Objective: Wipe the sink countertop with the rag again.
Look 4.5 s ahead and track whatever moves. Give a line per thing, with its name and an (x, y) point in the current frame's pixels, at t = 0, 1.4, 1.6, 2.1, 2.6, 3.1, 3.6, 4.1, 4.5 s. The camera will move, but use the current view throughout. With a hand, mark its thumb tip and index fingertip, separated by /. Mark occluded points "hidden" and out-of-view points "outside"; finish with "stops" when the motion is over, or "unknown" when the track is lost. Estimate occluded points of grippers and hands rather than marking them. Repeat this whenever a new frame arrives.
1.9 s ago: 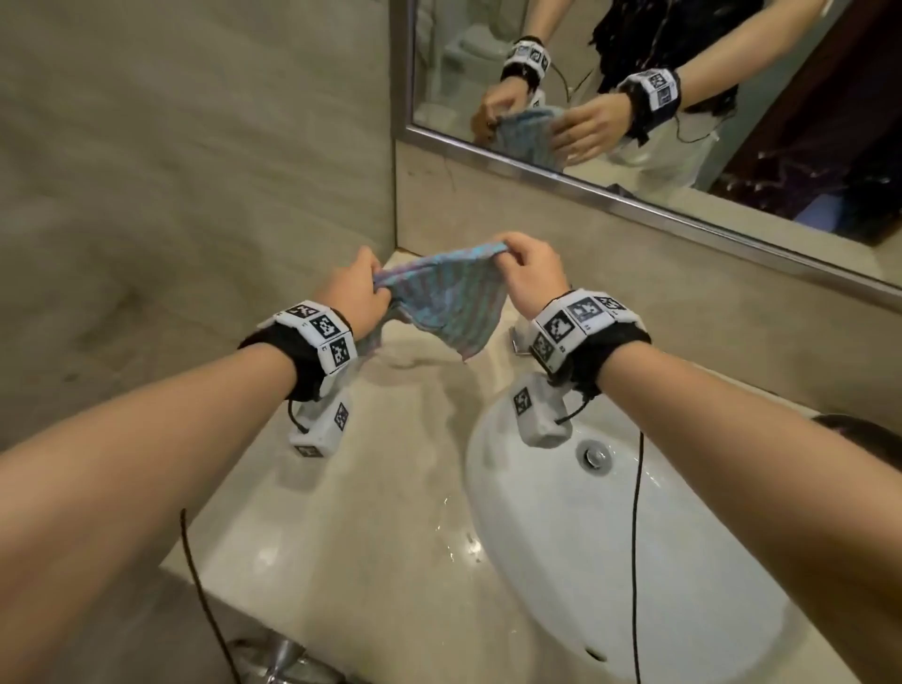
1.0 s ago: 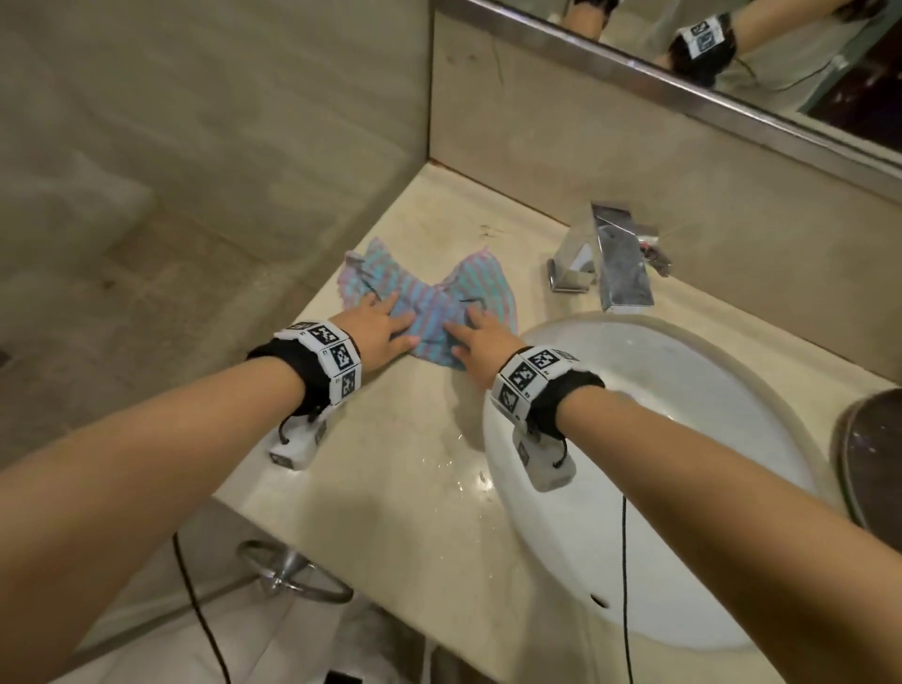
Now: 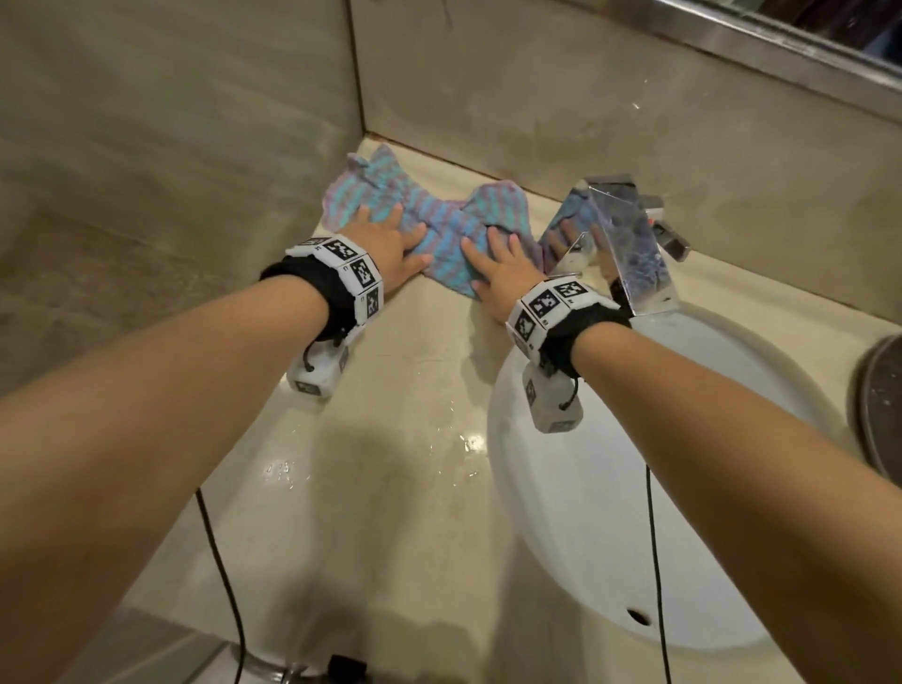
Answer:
blue and pink striped rag: (434, 228) (362, 500) (351, 509) (287, 496) (290, 506) (409, 605) outside outside outside
left hand: (430, 254)/(423, 223) (377, 589)/(346, 526) (363, 601)/(333, 537) (279, 587)/(259, 521) (283, 611)/(266, 535) outside/(389, 625) outside outside outside
right hand: (474, 280)/(466, 238) (440, 537)/(400, 490) (431, 546)/(391, 499) (361, 532)/(327, 482) (371, 547)/(336, 497) (489, 654)/(450, 601) outside outside outside

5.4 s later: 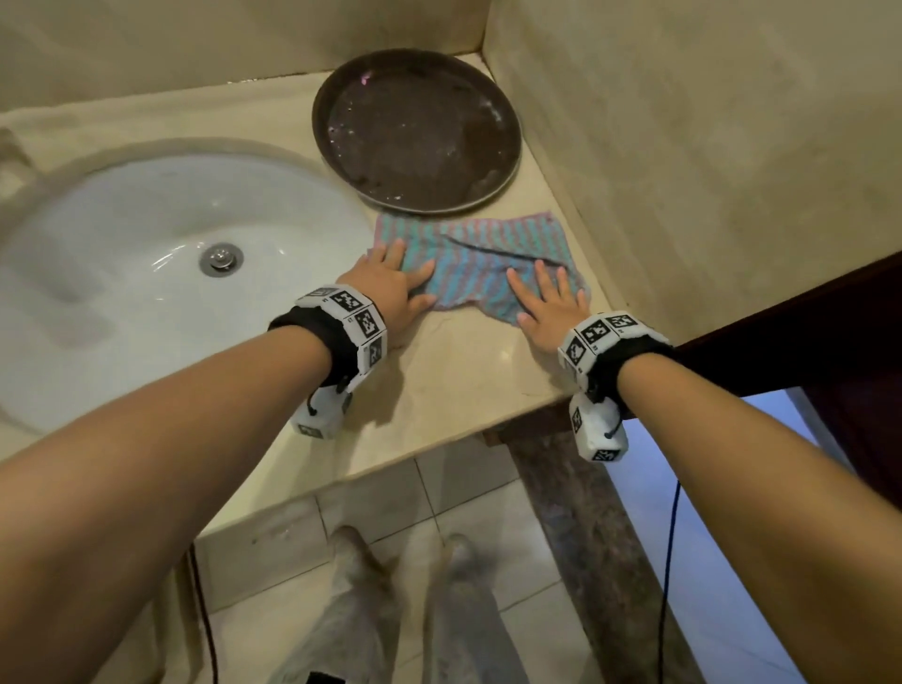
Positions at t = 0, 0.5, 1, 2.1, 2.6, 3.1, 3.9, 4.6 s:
blue and pink striped rag: (476, 262) (468, 237) (475, 256) (345, 402) (260, 275) (160, 17) (202, 135) (130, 140)
left hand: (433, 293)/(429, 256) (435, 279)/(433, 243) (436, 310)/(432, 273) (277, 467)/(288, 438) (157, 278)/(175, 271) (92, 69)/(105, 28) (191, 139)/(169, 110) (111, 138)/(82, 115)
right hand: (516, 310)/(510, 273) (511, 265)/(505, 231) (515, 297)/(505, 259) (400, 405)/(363, 382) (302, 240)/(280, 242) (242, 45)/(213, 2) (243, 154)/(234, 109) (191, 169)/(151, 123)

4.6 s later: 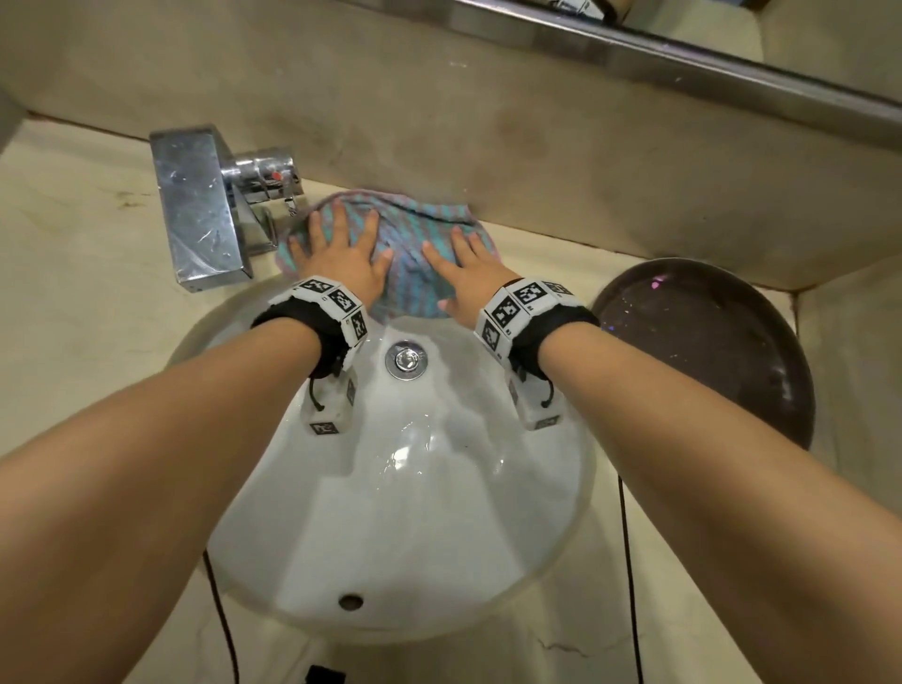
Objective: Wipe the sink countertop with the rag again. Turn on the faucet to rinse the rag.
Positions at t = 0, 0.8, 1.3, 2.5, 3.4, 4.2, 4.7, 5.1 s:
blue and pink striped rag: (402, 252) (510, 281) (515, 292) (224, 414) (229, 404) (261, 357) (268, 351) (263, 362)
left hand: (388, 248)/(373, 210) (495, 279)/(497, 242) (488, 286)/(486, 261) (215, 351)/(215, 324) (209, 353)/(208, 316) (237, 321)/(230, 272) (222, 306)/(223, 281) (237, 311)/(238, 297)
right hand: (440, 303)/(428, 241) (542, 306)/(554, 257) (553, 319)/(555, 279) (334, 257)/(271, 201) (357, 256)/(289, 195) (268, 380)/(296, 332) (274, 301)/(269, 310) (240, 295)/(248, 281)

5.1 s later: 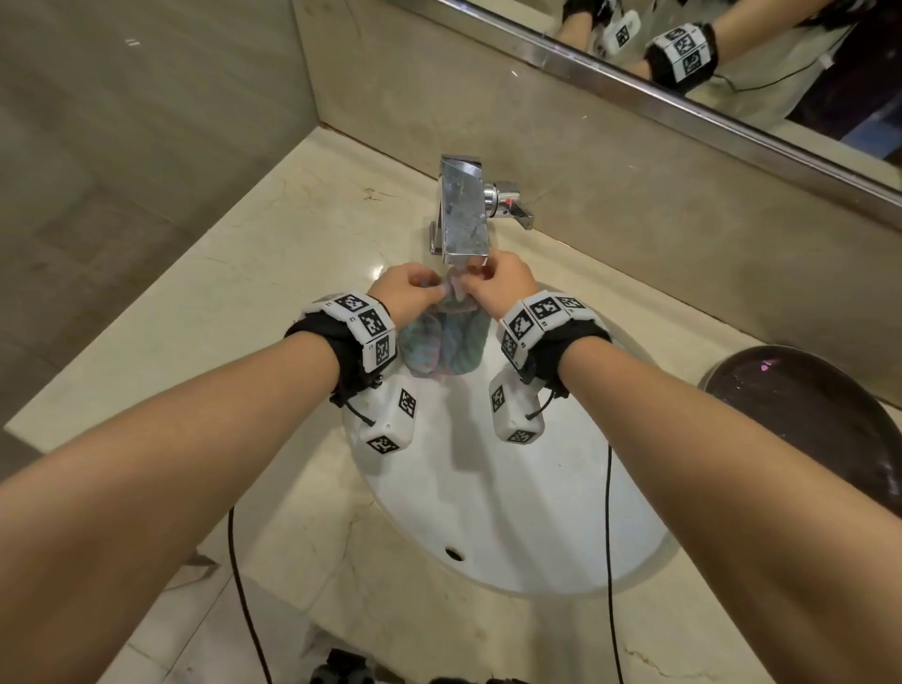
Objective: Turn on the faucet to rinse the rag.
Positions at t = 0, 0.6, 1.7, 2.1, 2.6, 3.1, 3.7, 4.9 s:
blue and pink striped rag: (445, 333) (463, 337) (460, 327) (476, 337) (459, 333) (447, 326) (456, 331) (462, 332)
left hand: (443, 288)/(438, 280) (464, 293)/(463, 281) (448, 299)/(448, 294) (450, 296)/(452, 278) (446, 289)/(450, 284) (428, 305)/(429, 296) (442, 269)/(451, 274) (443, 277)/(453, 274)
right hand: (457, 276)/(459, 270) (460, 270)/(467, 270) (458, 283)/(457, 269) (472, 294)/(466, 289) (471, 312)/(466, 295) (463, 274)/(457, 264) (454, 300)/(467, 285) (476, 330)/(468, 316)

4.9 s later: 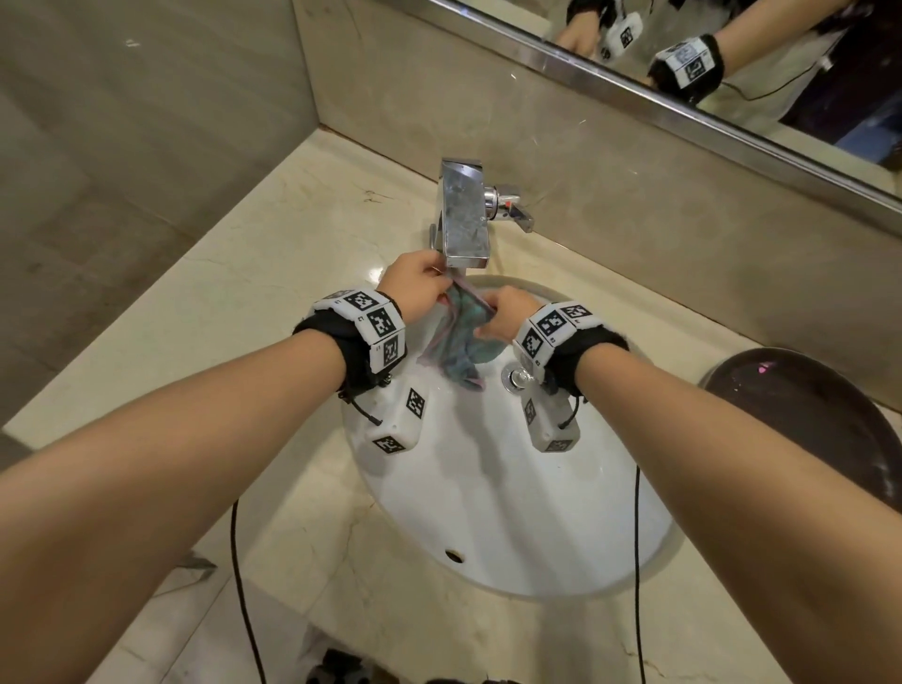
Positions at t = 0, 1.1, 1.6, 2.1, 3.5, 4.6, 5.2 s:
blue and pink striped rag: (462, 334) (465, 334) (456, 316) (450, 328) (461, 332) (454, 338) (453, 337)
left hand: (444, 279)/(454, 276) (446, 294)/(444, 287) (432, 275)/(437, 274) (437, 300)/(436, 272) (449, 288)/(449, 282) (452, 294)/(460, 283) (426, 323)/(422, 319)
right hand: (477, 332)/(468, 318) (460, 284)/(456, 275) (497, 301)/(487, 295) (450, 290)/(448, 272) (466, 293)/(466, 278) (456, 304)/(461, 277) (459, 292)/(456, 282)

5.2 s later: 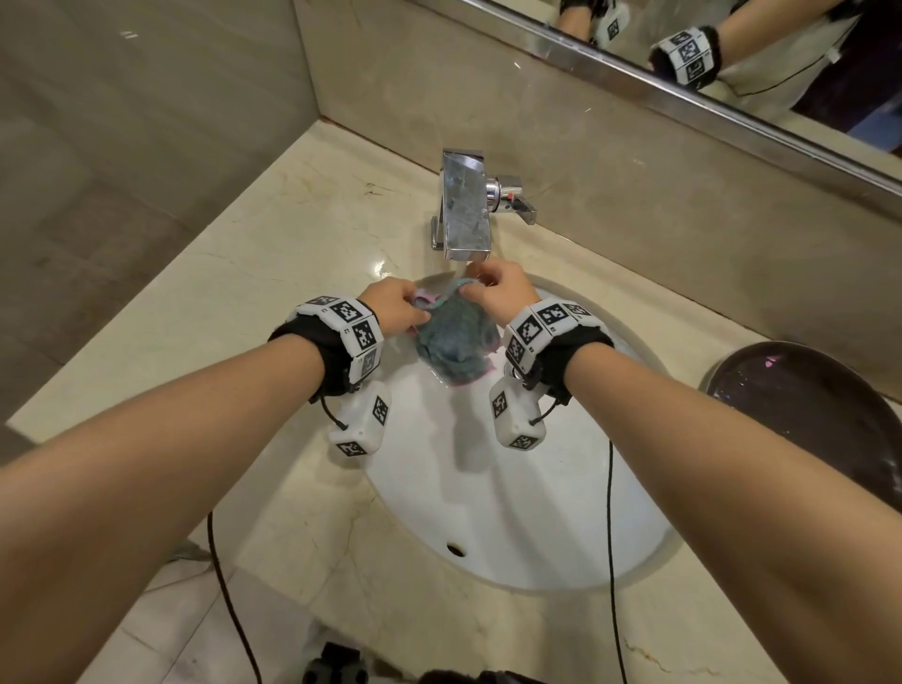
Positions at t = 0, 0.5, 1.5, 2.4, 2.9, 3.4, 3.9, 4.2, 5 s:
left hand: (427, 317)/(424, 313) (445, 285)/(445, 288) (435, 281)/(438, 282) (450, 292)/(450, 282) (447, 276)/(448, 281) (450, 298)/(443, 278) (455, 277)/(455, 275) (444, 279)/(436, 282) (448, 290)/(453, 284)
right hand: (460, 285)/(458, 275) (458, 286)/(460, 268) (452, 284)/(456, 269) (449, 276)/(449, 262) (467, 316)/(459, 303) (454, 275)/(446, 270) (461, 317)/(459, 311) (465, 313)/(468, 325) (455, 326)/(459, 304)

